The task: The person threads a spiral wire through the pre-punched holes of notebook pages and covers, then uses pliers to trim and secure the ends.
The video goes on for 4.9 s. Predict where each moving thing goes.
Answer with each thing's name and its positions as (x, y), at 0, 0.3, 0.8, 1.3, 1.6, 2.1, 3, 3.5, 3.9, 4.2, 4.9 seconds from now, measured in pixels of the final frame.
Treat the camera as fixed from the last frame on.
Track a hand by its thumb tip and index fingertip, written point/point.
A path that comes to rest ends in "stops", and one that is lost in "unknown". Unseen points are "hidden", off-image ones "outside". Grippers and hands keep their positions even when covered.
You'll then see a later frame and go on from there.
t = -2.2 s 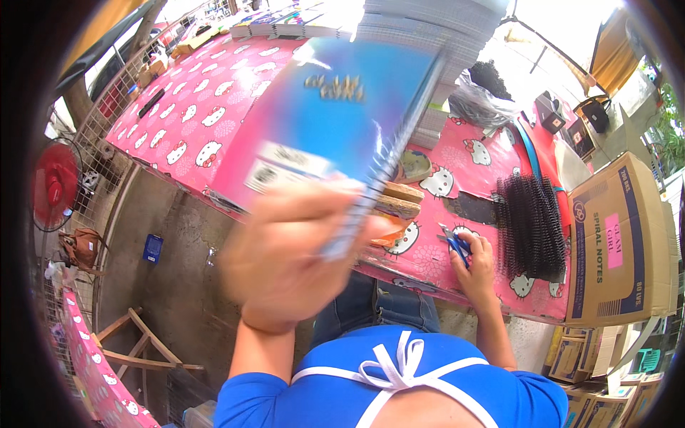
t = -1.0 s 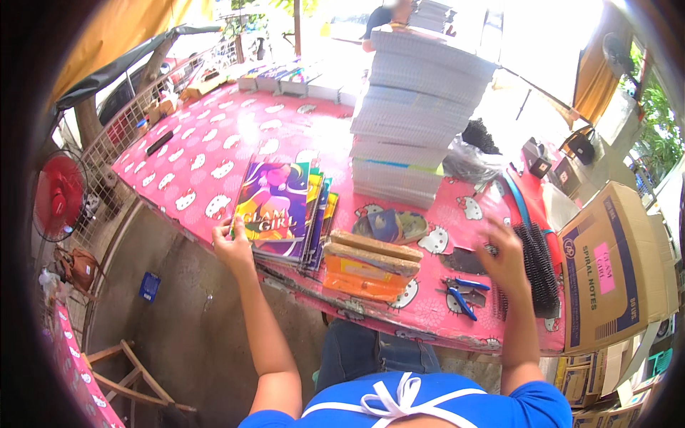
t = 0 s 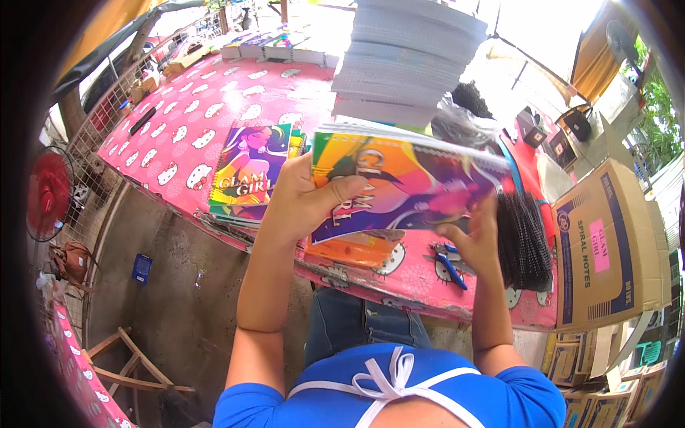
Glam Girl notebook: (401, 187) (383, 204) (366, 216) (363, 207) (366, 208) (365, 212) (359, 216) (364, 220) (366, 219) (362, 218) (367, 212)
worn blue slipper: (389, 181) (389, 181) (389, 181) (389, 181) (389, 181) (389, 181) (389, 181) (389, 181) (389, 181) (389, 181) (457, 203)
black spiral wire: hidden hidden (481, 213) (456, 217) (455, 224) (451, 231) (446, 230) (451, 249) (455, 244) (453, 241) (446, 229)
left hand: (361, 174)/(361, 154) (348, 186)/(327, 144) (336, 199)/(280, 159) (416, 222)/(416, 204) (418, 222)/(414, 211) (412, 229)/(404, 214) (411, 232)/(405, 218) (410, 237)/(406, 225) (410, 238)/(406, 223) (409, 238)/(404, 222) (411, 229)/(399, 212)
right hand: (447, 211)/(469, 179) (405, 237)/(410, 226) (475, 208)/(480, 202) (457, 227)/(458, 213) (442, 228)/(445, 212) (435, 227)/(440, 217) (424, 226)/(431, 226) (429, 227)/(433, 222) (459, 231)/(465, 215) (483, 230)/(490, 215) (447, 217)/(449, 194)

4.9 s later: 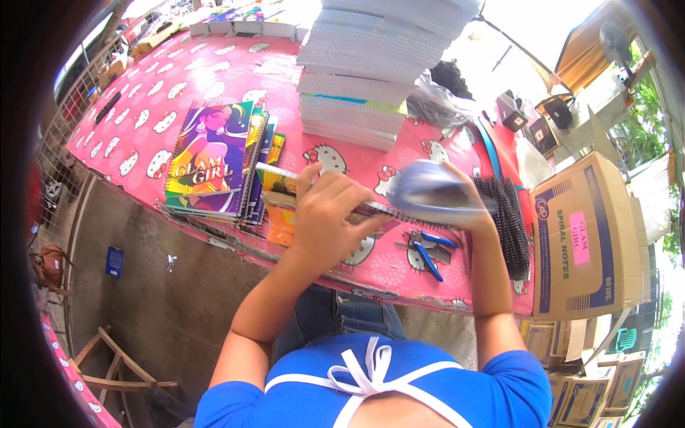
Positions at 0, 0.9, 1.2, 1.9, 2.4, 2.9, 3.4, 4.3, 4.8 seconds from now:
Glam Girl notebook: (334, 201) (316, 212) (310, 210) (317, 210) (308, 205) (313, 195) (165, 162) (209, 148) (209, 148)
blue-handled pliers: (427, 248) (427, 248) (427, 248) (427, 248) (425, 246) (378, 288) (426, 240) (429, 252) (429, 252)
worn blue slipper: (437, 195) (405, 160) (347, 156) (342, 174) stops
black spiral wire: (423, 221) (391, 210) (369, 197) (347, 189) (364, 212) (369, 208) (182, 135) (249, 145) (249, 145)
left hand: (383, 220)/(370, 202) (325, 199)/(295, 165) (280, 173)/(277, 157) (277, 176)/(278, 171) (347, 251)/(344, 238) (346, 245)/(349, 242) (126, 35)/(133, 35) (215, 63)/(226, 52) (224, 143)/(238, 124)
right hand: (423, 206)/(426, 181) (382, 192)/(369, 157) (360, 172)/(354, 141) (391, 194)/(405, 157) (418, 251)/(421, 236) (390, 272)/(364, 274) (418, 242)/(425, 228) outside outside

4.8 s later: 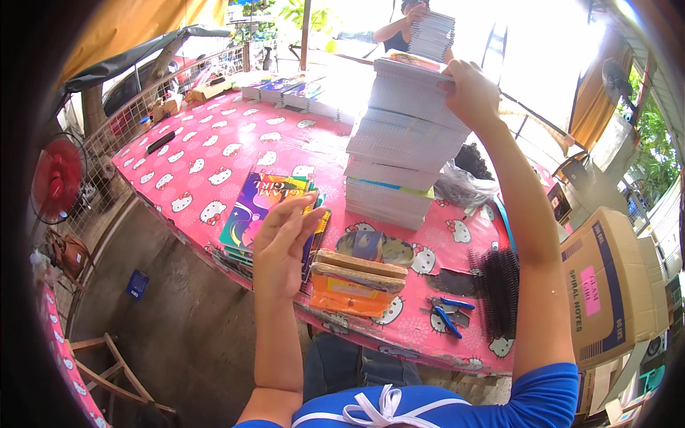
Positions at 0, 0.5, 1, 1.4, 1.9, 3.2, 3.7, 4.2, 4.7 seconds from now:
Glam Girl notebook: (412, 60) (398, 74) (395, 247) (376, 269) (390, 270) (369, 270) (370, 274) (372, 275) (381, 275)
worn blue slipper: (375, 247) (375, 247) (375, 247) (375, 247) (375, 247) (375, 247) (374, 240) (480, 262) (434, 241)
black spiral wire: hidden hidden hidden hidden (476, 266) (444, 281) (449, 292) (442, 287) (426, 275)
left hand: (293, 212)/(304, 199) (255, 184)/(316, 184) (351, 244)/(349, 214) (335, 257)/(294, 217) (406, 272)/(385, 224) (414, 285)/(412, 273) (420, 290)/(411, 267) (419, 291)/(410, 258) (382, 273)/(363, 253)
right hand: (448, 84)/(446, 72) (468, 100)/(449, 82) (426, 279)/(431, 266) (405, 304)/(428, 269) (472, 276)/(479, 274) (431, 282)/(435, 270) (398, 264)/(401, 251) (441, 270)/(441, 254) (415, 260)/(410, 239)

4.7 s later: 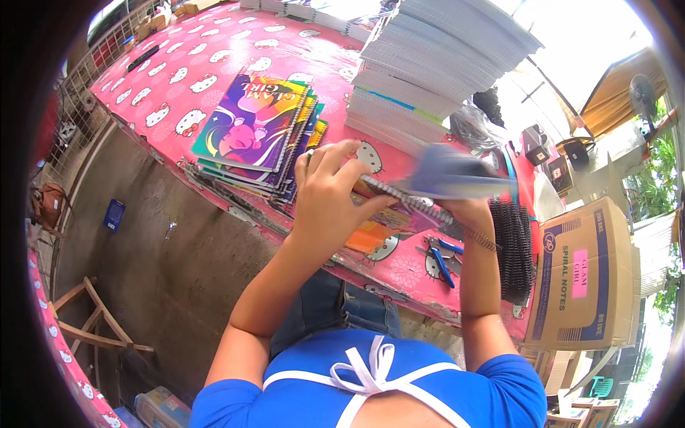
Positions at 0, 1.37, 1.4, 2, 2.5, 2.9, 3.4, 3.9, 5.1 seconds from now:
Glam Girl notebook: (383, 203) (375, 201) (376, 202) (385, 154) (355, 183) (369, 148) (254, 118) stops
blue-handled pliers: (441, 256) (441, 256) (442, 255) (448, 256) (407, 268) (436, 246) (463, 261) stops
worn blue slipper: (452, 175) (364, 166) stops
black spiral wire: (437, 213) (386, 188) (388, 189) (410, 133) (408, 201) (384, 137) (229, 99) (225, 104) (225, 104)
left hand: (386, 202)/(367, 175) (329, 163)/(324, 150) (329, 164)/(324, 150) (334, 172)/(283, 158) (377, 239)/(376, 233) (305, 158)/(279, 180) (192, 136)/(180, 135) (185, 166)/(168, 158) (191, 169)/(171, 156)
right hand: (425, 192)/(423, 167) (441, 260)/(457, 235) (439, 265)/(456, 240) (440, 263)/(451, 248) (394, 283)/(404, 253) (429, 256)/(433, 236) (537, 408)/(464, 413) (517, 415)/outside (537, 403)/outside

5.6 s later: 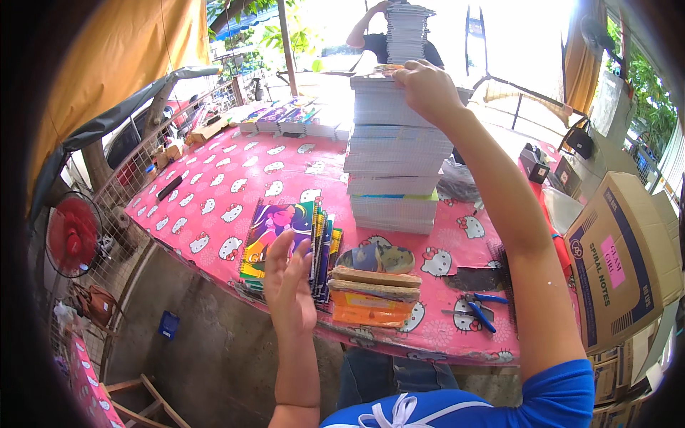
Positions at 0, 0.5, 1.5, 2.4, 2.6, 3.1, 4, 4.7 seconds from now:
Glam Girl notebook: (396, 71) (405, 255) (382, 284) stops
worn blue slipper: (375, 259) (375, 259) (375, 259) (375, 259) (375, 259) (383, 252) (463, 237) (392, 265)
black spiral wire: hidden hidden (491, 248) (456, 276) (455, 280) (453, 290) (445, 280) (433, 270)
left hand: (294, 257)/(284, 233) (369, 266)/(367, 240) (329, 259)/(303, 244) (423, 278)/(414, 269) (423, 289)/(411, 278) (423, 288)/(410, 275) (386, 282)/(359, 267) (391, 278)/(352, 265)
right hand: (407, 85)/(399, 75) (442, 270)/(454, 247) (486, 251)/(494, 247) (448, 279)/(447, 264) (441, 283)/(441, 273) (411, 265)/(413, 252) (435, 267)/(428, 244) (418, 277)/(417, 264)

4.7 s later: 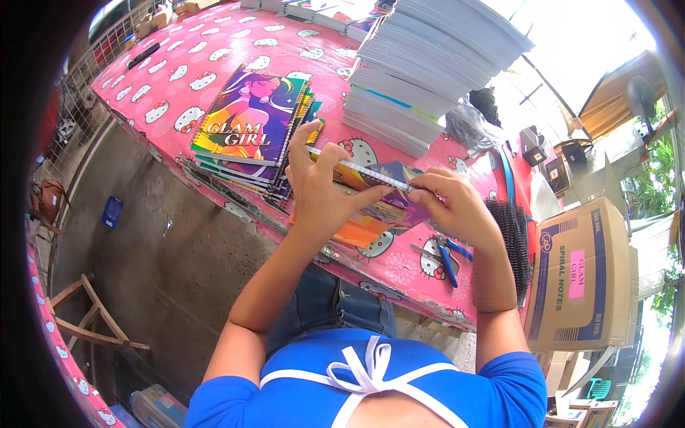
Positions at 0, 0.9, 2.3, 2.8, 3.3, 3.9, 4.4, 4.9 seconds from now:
Glam Girl notebook: (369, 193) (372, 194) (377, 202) (372, 194) (376, 192) (369, 193) (375, 186) (278, 95)
blue-handled pliers: (448, 257) (448, 257) (448, 257) (448, 257) (448, 257) (454, 250) (413, 279) (445, 249)
worn blue slipper: (391, 174) (391, 174) (444, 157) (443, 138) (361, 159) stops
black spiral wire: (433, 198) (427, 196) (427, 204) (396, 186) (389, 181) (413, 227) (421, 213) (288, 50)
left hand: (383, 189)/(344, 158) (383, 188)/(341, 163) (376, 192)/(353, 163) (335, 170)/(312, 132) (323, 164)/(321, 147) (381, 262)/(397, 247) (399, 252)/(396, 247) (142, 13)/(131, 13)
right hand: (414, 199)/(416, 184) (412, 194)/(421, 190) (413, 185)/(410, 161) (394, 163)/(389, 140) (401, 176)/(404, 142) (443, 258)/(451, 244) (416, 291)/(405, 274) (432, 257)/(447, 239)

